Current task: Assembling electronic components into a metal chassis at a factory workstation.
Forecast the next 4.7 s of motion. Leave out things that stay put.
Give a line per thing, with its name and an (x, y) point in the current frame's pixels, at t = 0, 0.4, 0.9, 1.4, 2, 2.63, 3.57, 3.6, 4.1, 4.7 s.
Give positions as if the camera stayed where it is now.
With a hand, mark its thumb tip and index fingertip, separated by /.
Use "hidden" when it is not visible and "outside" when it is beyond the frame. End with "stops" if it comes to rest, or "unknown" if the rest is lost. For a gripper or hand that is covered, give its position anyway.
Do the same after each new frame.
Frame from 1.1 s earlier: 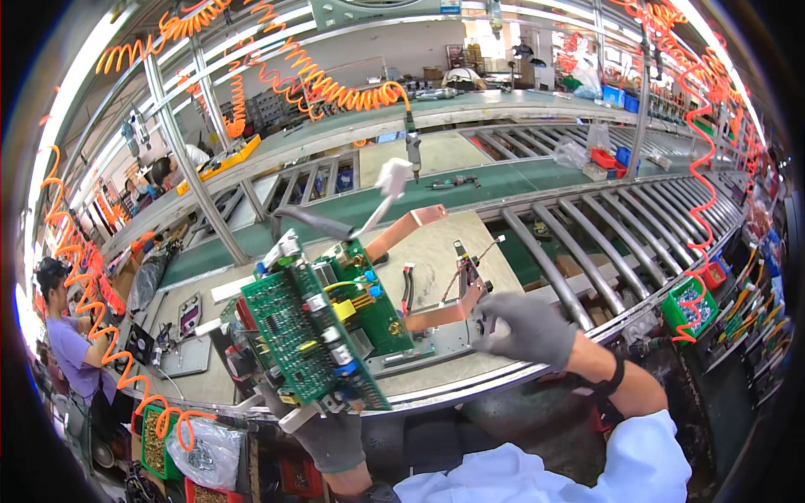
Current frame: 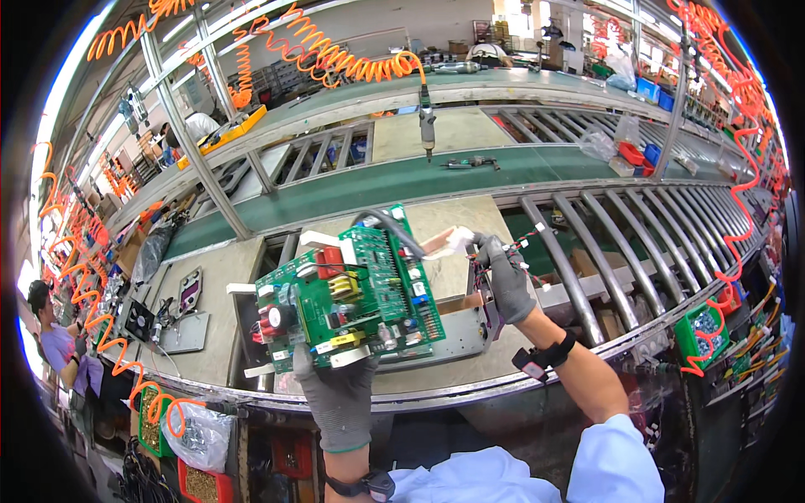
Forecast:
green circuit board assembly: (346, 296) (354, 288) (390, 288) (402, 294) (406, 299) (409, 286) (397, 293) (396, 293) (402, 292) (403, 303)
yellow wire harness with white connector: hidden hidden hidden (357, 344) (357, 344) (357, 344) (359, 359) (362, 365) stops
left hand: (294, 343)/(327, 318) (301, 331)/(333, 306) (349, 316)/(365, 314) (374, 312)/(375, 314) (389, 311)/(376, 314) (399, 300)/(406, 316) (418, 350)/(399, 335) (416, 365)/(392, 345) (367, 363)/(362, 363) (371, 375)/(364, 373)
right hand: (491, 238)/(475, 252) (501, 239)/(490, 262) (505, 239)/(490, 261) (510, 236)/(494, 255) (511, 236)/(497, 256) (407, 309)/(406, 261) (364, 312)/(374, 266) (366, 317)/(373, 267) (365, 321)/(370, 269) (368, 339)/(368, 281)

